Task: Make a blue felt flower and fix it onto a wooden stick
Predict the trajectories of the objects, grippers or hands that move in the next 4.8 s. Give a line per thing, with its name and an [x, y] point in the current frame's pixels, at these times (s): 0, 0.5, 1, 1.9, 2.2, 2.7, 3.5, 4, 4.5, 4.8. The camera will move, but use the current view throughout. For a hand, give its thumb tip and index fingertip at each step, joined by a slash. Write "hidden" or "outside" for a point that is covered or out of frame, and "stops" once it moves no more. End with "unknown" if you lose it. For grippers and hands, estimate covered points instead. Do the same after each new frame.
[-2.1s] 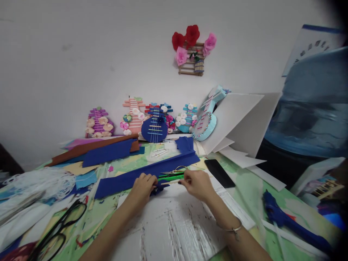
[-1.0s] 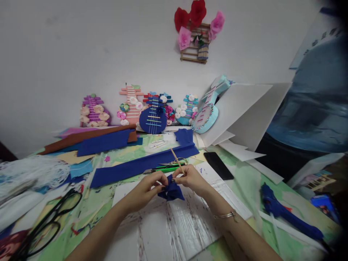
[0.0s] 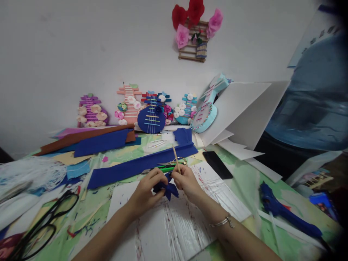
blue felt flower: [168, 188] [165, 190] [165, 188] [160, 191] stops
thin wooden stick: [177, 160] [174, 162] [169, 165] [161, 169] [159, 177] [159, 178] [160, 177] [164, 174] [160, 177] [161, 178]
left hand: [163, 185]/[166, 186] [164, 175]/[165, 171] [163, 180]/[159, 178] [162, 181]/[162, 178] [162, 181]/[160, 176] [162, 183]/[163, 174] [163, 181]/[163, 177] [163, 177]/[160, 182] [163, 179]/[163, 178] [164, 181]/[162, 178]
right hand: [171, 174]/[176, 175] [166, 175]/[171, 175] [164, 182]/[167, 174] [169, 174]/[166, 175] [172, 176]/[169, 177] [173, 177]/[165, 176] [175, 177]/[166, 176] [175, 176]/[166, 177] [173, 175]/[167, 177] [170, 176]/[166, 178]

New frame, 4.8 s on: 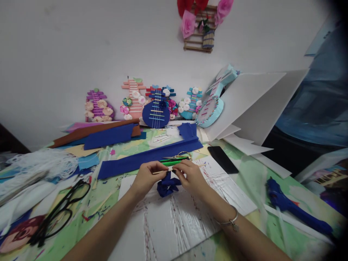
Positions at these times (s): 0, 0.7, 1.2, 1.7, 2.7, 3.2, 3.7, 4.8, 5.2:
thin wooden stick: [166, 170] [172, 171] [171, 171] [172, 174] [172, 174] [175, 158] [182, 159] [186, 163] [188, 162]
left hand: [170, 173]/[168, 171] [171, 175]/[170, 170] [171, 172]/[170, 171] [170, 176]/[172, 177] [170, 178]/[168, 178] [170, 172]/[167, 173] [171, 176]/[169, 176] [172, 185]/[169, 183] [176, 184]/[174, 182]
right hand: [175, 169]/[171, 171] [172, 171]/[174, 172] [172, 172]/[173, 173] [172, 174]/[172, 175] [175, 174]/[172, 176] [170, 176]/[172, 178] [173, 167]/[175, 166] [174, 172]/[175, 172] [175, 169]/[177, 170]

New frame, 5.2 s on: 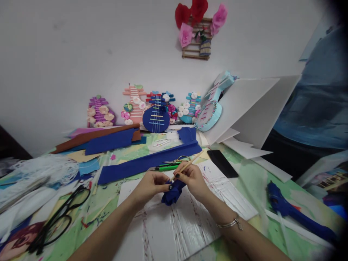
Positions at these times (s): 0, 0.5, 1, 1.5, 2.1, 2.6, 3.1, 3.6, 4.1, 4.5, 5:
thin wooden stick: [186, 166] [187, 166] [187, 164] [184, 164] [182, 163] [184, 162] [183, 165] [183, 164] [182, 165] [178, 172] [179, 171]
left hand: [175, 189]/[173, 187] [173, 190]/[174, 188] [173, 187]/[175, 189] [171, 193]/[168, 187] [171, 194]/[169, 185] [173, 193]/[169, 184] [172, 192]/[168, 184] [172, 190]/[168, 183] [170, 185]/[168, 182] [168, 186]/[166, 179] [169, 185]/[168, 176]
right hand: [174, 174]/[176, 174] [174, 174]/[176, 175] [174, 173]/[175, 174] [168, 178]/[167, 179] [170, 178]/[169, 180] [170, 178]/[170, 180] [168, 179]/[170, 180] [169, 178]/[171, 177] stops

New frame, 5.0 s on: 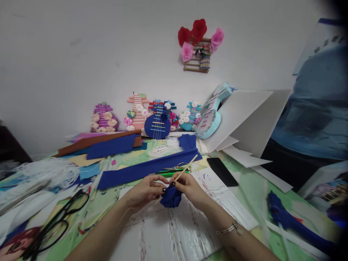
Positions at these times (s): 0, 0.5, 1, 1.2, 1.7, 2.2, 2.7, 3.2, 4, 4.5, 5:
left hand: [168, 191]/[168, 183] [167, 194]/[164, 184] [166, 192]/[162, 182] [167, 191]/[162, 182] [166, 194]/[162, 184] [165, 194]/[160, 185] [165, 194]/[165, 186] [164, 194]/[167, 189] [164, 196]/[166, 191] [164, 198]/[166, 191] [166, 194]/[168, 188]
right hand: [170, 182]/[171, 184] [170, 182]/[170, 186] [169, 181]/[171, 184] [169, 181]/[171, 184] [168, 183]/[170, 185] [167, 185]/[170, 184] [169, 182]/[173, 180] [172, 176]/[175, 178] [171, 177]/[172, 179] [171, 178]/[173, 178] [175, 174]/[177, 176]

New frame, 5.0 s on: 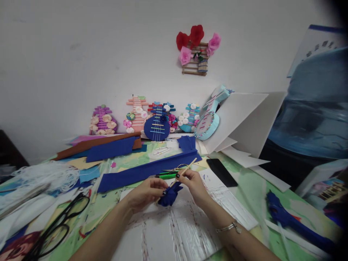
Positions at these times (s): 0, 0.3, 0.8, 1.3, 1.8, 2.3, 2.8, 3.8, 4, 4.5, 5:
blue felt flower: [170, 194] [172, 192] [167, 199] [162, 197] [160, 203] [165, 197] [161, 191] [170, 195] stops
thin wooden stick: [181, 175] [183, 172] [184, 173] [196, 159] [180, 165] [170, 175] [172, 179] [175, 173] [176, 173] [174, 173] [173, 174]
left hand: [167, 195]/[168, 189] [168, 192]/[168, 187] [174, 189]/[172, 188] [163, 190]/[165, 184] [169, 193]/[168, 189] [170, 187]/[168, 183] [161, 178]/[157, 176] [171, 184]/[170, 183] [170, 184]/[170, 183] stops
right hand: [176, 176]/[177, 178] [179, 172]/[180, 176] [175, 177]/[177, 181] [194, 165]/[191, 156] [184, 177]/[178, 170] [170, 187]/[174, 188] [173, 193]/[172, 193] [171, 191]/[173, 187] stops

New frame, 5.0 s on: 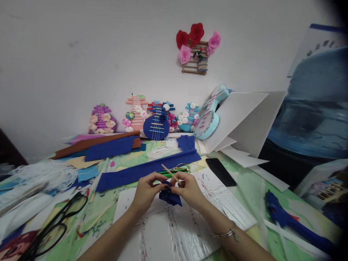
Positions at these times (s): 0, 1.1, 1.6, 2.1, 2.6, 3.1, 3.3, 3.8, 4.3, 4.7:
blue felt flower: [170, 195] [173, 189] [173, 188] [174, 190] [173, 191] [174, 193] [173, 195] [172, 196] stops
thin wooden stick: [171, 173] [175, 168] [177, 168] [175, 169] [174, 170] [174, 170] [174, 171] [173, 173] [170, 175] [173, 173]
left hand: [168, 185]/[167, 180] [171, 185]/[169, 173] [170, 183]/[164, 176] [171, 183]/[165, 181] [171, 187]/[169, 186] [173, 191]/[169, 189] [172, 190]/[169, 189] [173, 188]/[169, 186] [172, 189]/[169, 184] [172, 188]/[169, 182]
right hand: [169, 189]/[173, 186] [171, 183]/[176, 180] [171, 183]/[176, 180] [171, 183]/[176, 181] [169, 187]/[174, 181] [173, 190]/[175, 183] [174, 189]/[176, 186] [174, 190]/[177, 187] [172, 192]/[175, 188] [171, 190]/[176, 186]

